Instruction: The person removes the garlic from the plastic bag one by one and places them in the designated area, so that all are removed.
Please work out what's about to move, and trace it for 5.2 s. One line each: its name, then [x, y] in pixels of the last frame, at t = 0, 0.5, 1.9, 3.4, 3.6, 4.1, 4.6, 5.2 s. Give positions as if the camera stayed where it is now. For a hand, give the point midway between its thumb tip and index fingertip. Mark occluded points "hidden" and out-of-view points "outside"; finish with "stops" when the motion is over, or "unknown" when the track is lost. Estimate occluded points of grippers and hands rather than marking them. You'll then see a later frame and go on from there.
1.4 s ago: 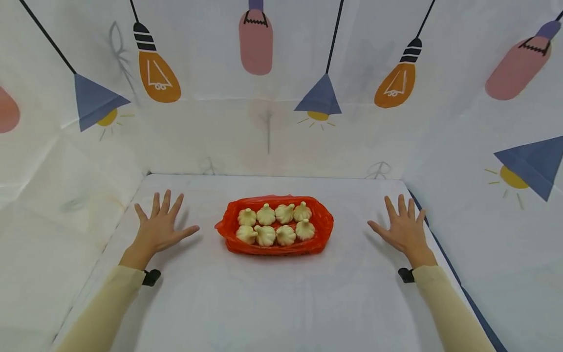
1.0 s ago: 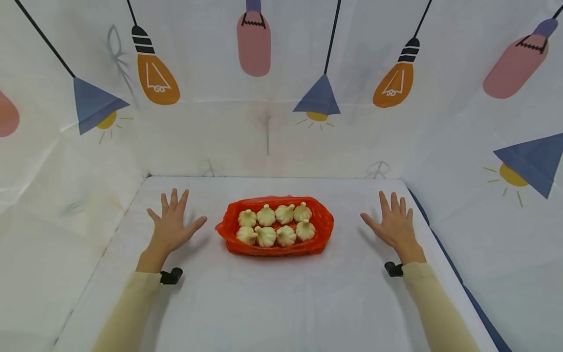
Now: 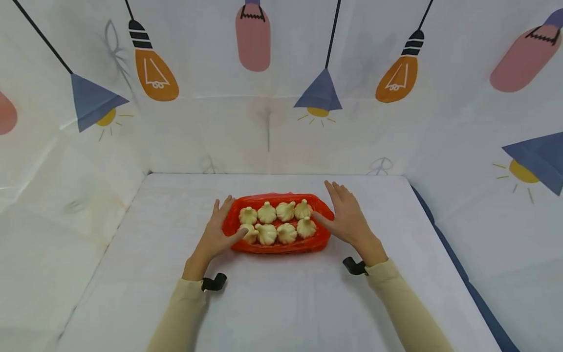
left hand: [240, 215] [246, 222] [243, 226] stops
right hand: [321, 199] [289, 206] [250, 208] [243, 217] [240, 219] [242, 225] [245, 224] [252, 217]

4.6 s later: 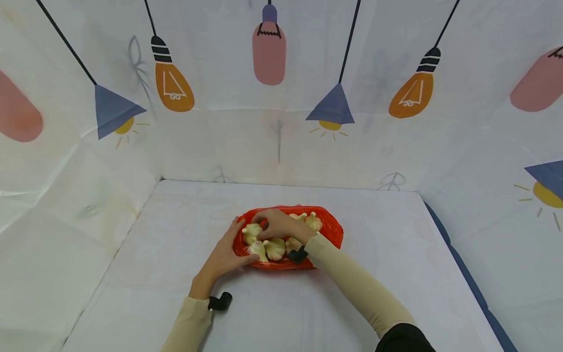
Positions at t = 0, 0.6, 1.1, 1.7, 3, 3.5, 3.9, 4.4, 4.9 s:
white garlic bulb: [252, 233] [259, 226] [269, 221] [293, 212] [346, 205] [352, 209] stops
right hand: [253, 234] [261, 227] [274, 223] [298, 214] [354, 207] [361, 211] stops

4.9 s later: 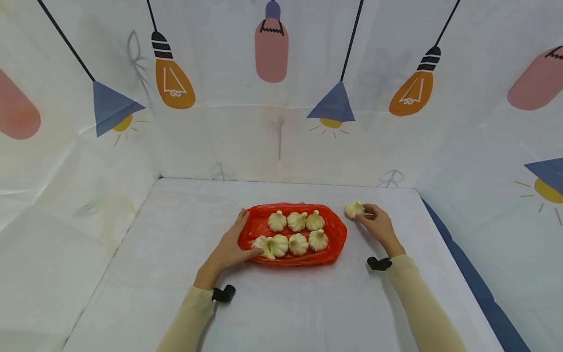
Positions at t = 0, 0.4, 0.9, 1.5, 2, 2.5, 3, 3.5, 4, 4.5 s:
right hand: [362, 212] [362, 212] [361, 214] [365, 213] [366, 206] [346, 206] [321, 212] [303, 217] [290, 223] [283, 226]

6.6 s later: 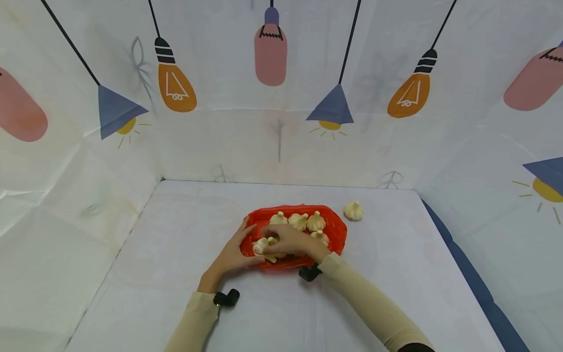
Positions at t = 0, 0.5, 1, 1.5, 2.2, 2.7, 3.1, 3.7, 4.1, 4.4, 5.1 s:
white garlic bulb with long stem: [262, 247] [262, 249] [262, 248] [266, 246] [265, 246] [265, 245] [265, 238] [283, 223] [309, 215] [327, 217] [354, 216]
right hand: [260, 248] [262, 252] [268, 250] [273, 248] [265, 248] [264, 247] [269, 240] [290, 224] [315, 217] [334, 219] [363, 220]

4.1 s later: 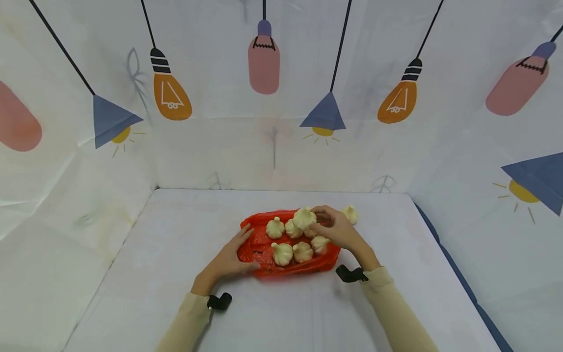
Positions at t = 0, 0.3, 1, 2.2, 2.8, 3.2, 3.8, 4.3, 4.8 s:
white garlic bulb with long stem: [304, 219] [322, 220] [349, 219] [358, 222] [365, 221] [369, 218] stops
right hand: [310, 221] [329, 222] [357, 223] [367, 226] [373, 224] [377, 220] stops

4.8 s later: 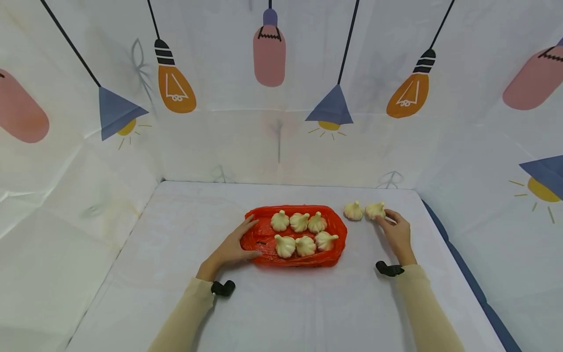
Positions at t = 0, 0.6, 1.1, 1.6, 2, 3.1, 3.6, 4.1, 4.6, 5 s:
right hand: [384, 214] [381, 216] [382, 217] [392, 217] [388, 209] [325, 221] [307, 223] [291, 233] [281, 241] [281, 245]

